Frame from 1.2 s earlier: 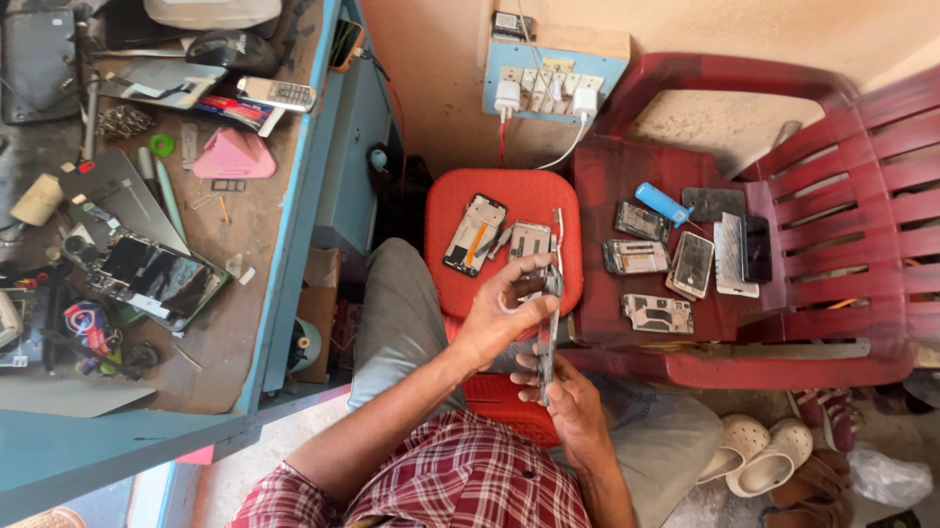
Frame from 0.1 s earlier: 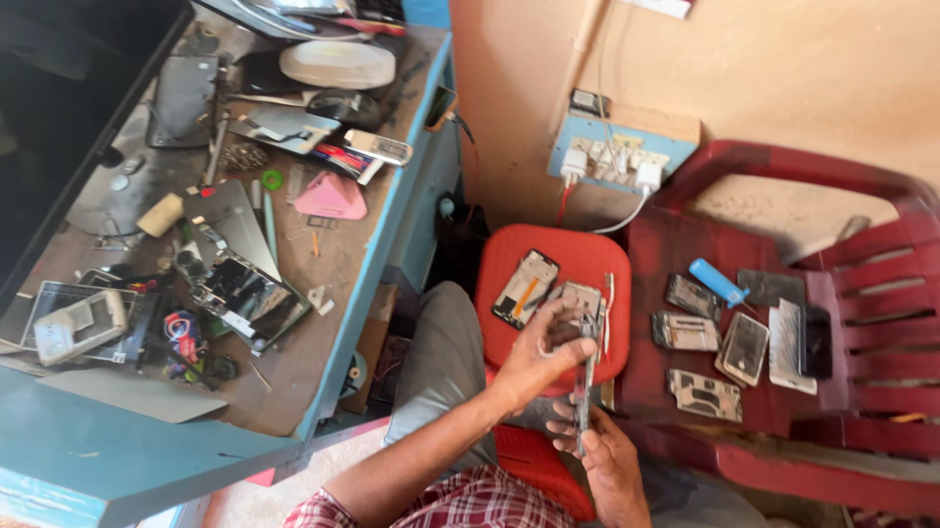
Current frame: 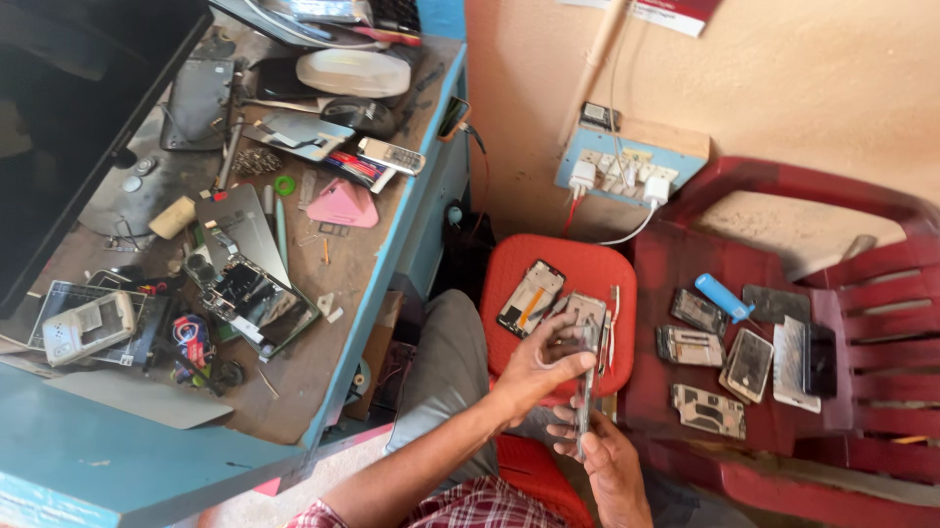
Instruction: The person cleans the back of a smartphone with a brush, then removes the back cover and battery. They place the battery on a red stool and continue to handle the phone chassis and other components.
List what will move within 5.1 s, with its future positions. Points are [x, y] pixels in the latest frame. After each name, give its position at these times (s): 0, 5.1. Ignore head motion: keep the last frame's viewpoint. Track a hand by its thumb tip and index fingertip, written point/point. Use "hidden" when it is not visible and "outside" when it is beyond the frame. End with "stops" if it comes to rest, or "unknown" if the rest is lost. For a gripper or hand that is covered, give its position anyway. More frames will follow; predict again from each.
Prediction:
right hand: [588, 435]/[572, 404] [449, 48]/[443, 18]

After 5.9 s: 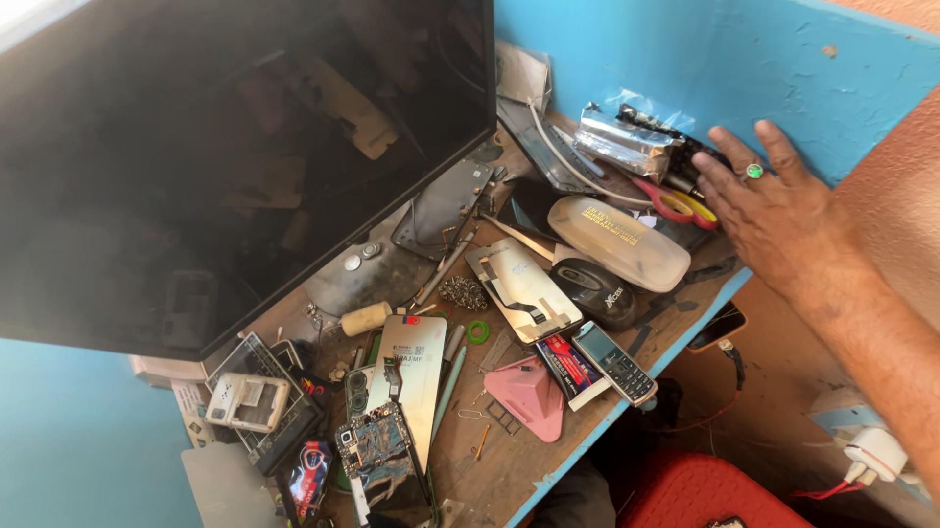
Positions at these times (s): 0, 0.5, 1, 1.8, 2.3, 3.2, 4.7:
glossy black card with gold print: [693, 164] [732, 172] [844, 214] outside outside outside outside
right hand: [754, 224]/[708, 179] [812, 243]/[769, 195] [840, 297]/[820, 278] outside outside outside outside

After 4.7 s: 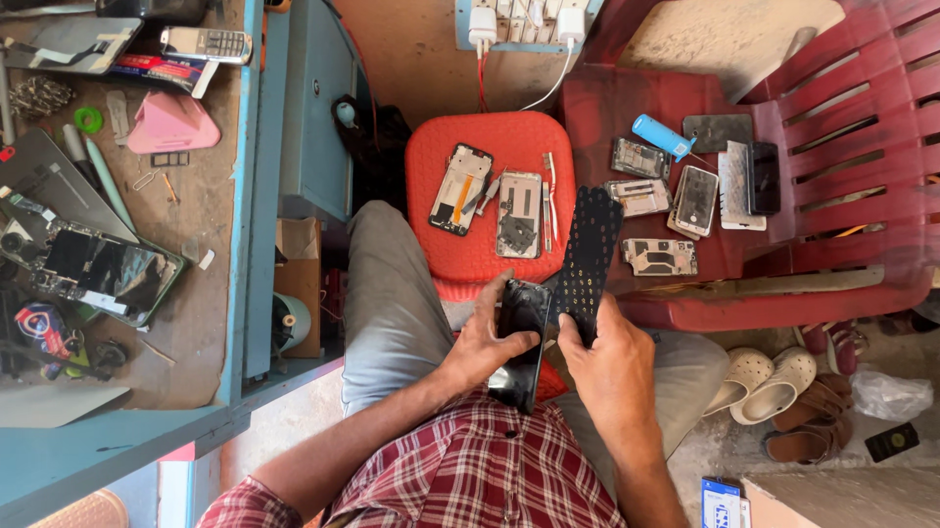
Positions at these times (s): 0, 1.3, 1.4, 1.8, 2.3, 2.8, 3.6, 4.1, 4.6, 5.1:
glossy black card with gold print: [587, 264] [589, 280] [588, 284] [584, 304] [573, 333] [572, 354] [568, 363] [571, 363] [671, 332] [644, 263]
left hand: [533, 340]/[505, 271] [527, 338]/[514, 271] [528, 339]/[513, 270] [527, 337]/[512, 271] [538, 335]/[508, 272] [547, 338]/[506, 279] [545, 333]/[506, 279] [540, 321]/[500, 273] [529, 324]/[526, 279] [533, 344]/[537, 282]
right hand: [564, 315]/[581, 299] [558, 331]/[575, 308] [557, 333]/[574, 308] [554, 354]/[570, 327] [548, 382]/[564, 354] [544, 402]/[558, 377] [544, 410]/[560, 388] [542, 411]/[559, 390] [598, 370]/[591, 362] [581, 286]/[569, 276]

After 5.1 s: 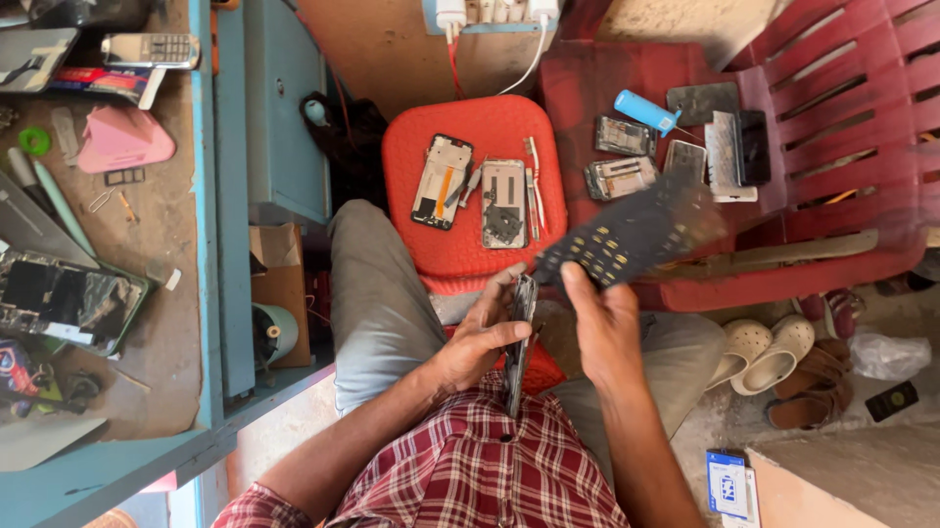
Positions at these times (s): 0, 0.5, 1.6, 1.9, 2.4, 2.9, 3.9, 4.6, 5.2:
glossy black card with gold print: [629, 239] [613, 238] [620, 241] [652, 248] [609, 299] [607, 302] [589, 313] [568, 325] [587, 291]
left hand: [524, 329]/[526, 267] [531, 328]/[521, 269] [517, 303]/[520, 285] [514, 294]/[518, 286] [524, 291]/[519, 288] [519, 289]/[521, 288] [534, 295]/[518, 294] [539, 296]/[516, 293] [528, 296]/[522, 293]
right hand: [568, 267]/[555, 258] [561, 269]/[544, 264] [566, 276]/[549, 273] [591, 292]/[581, 285] [554, 342]/[566, 356] [549, 343]/[561, 354] [548, 343]/[564, 351] [548, 341]/[564, 351] [554, 338]/[565, 338]

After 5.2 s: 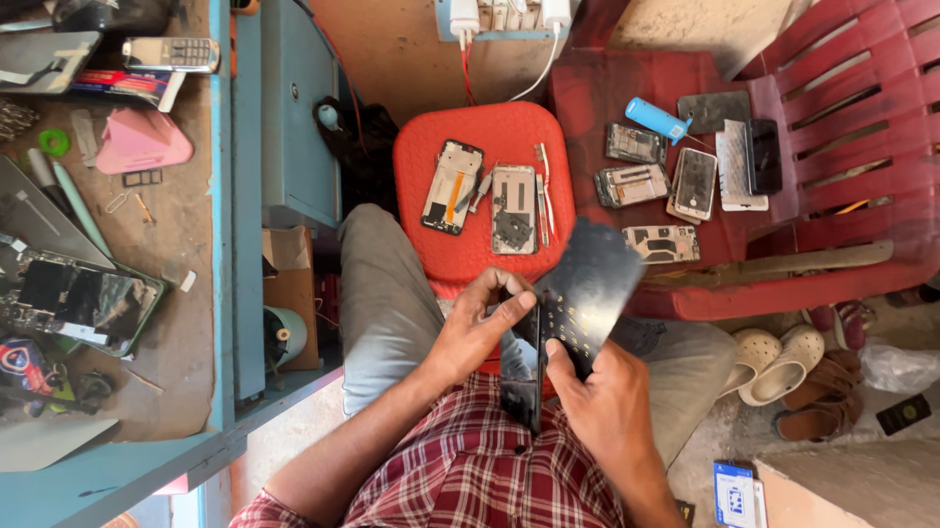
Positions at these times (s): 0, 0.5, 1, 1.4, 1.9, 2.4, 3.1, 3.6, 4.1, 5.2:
smartphone with cracked black screen: [520, 361] [519, 356] [520, 359] [520, 358] [520, 360] [522, 358] [510, 355] [494, 335] [486, 321] [515, 354]
glossy black card with gold print: [586, 296] [591, 293] [575, 297] [579, 322] [580, 356] [582, 383] [556, 423] [524, 467] [639, 313] [552, 251]
left hand: [527, 301]/[521, 298] [540, 318]/[517, 292] [537, 324]/[515, 293] [541, 317]/[516, 294] [544, 319]/[517, 288] [540, 316]/[519, 282] [516, 329]/[489, 279] [487, 302]/[460, 250] [459, 284]/[481, 219] [521, 380]/[493, 258]
right hand: [553, 344]/[563, 343] [552, 347]/[560, 349] [554, 351]/[568, 351] [550, 377]/[568, 378] [549, 407]/[567, 415] [547, 422]/[562, 429] [522, 441]/[537, 433] [518, 462]/[526, 450] [616, 363]/[701, 317] [520, 373]/[543, 294]

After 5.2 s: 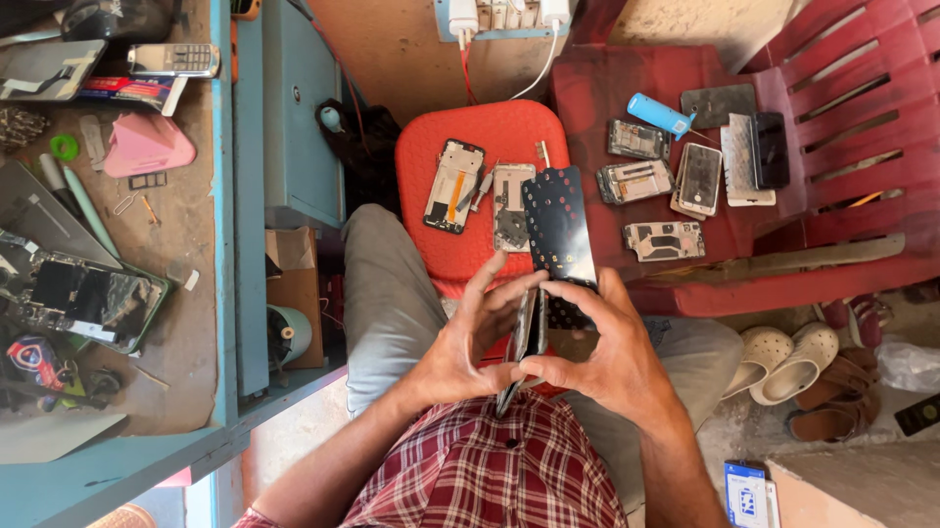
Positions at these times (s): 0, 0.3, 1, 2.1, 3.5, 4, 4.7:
smartphone with cracked black screen: [523, 349] [527, 337] [520, 344] [533, 354] [502, 339] [507, 345] [520, 349]
glossy black card with gold print: [560, 245] [564, 244] [602, 272] [597, 273] [556, 307] [567, 285] [570, 280]
left hand: [529, 375]/[500, 252] [530, 375]/[499, 259] [523, 381]/[511, 278] [545, 397]/[533, 297] [503, 311]/[493, 261] [509, 323]/[513, 270] [543, 352]/[529, 281]
right hand: [528, 368]/[551, 288] [527, 367]/[555, 285] [603, 329]/[600, 292] [572, 328]/[573, 301] [537, 358]/[558, 327] [541, 339]/[561, 328] [555, 328]/[576, 319]

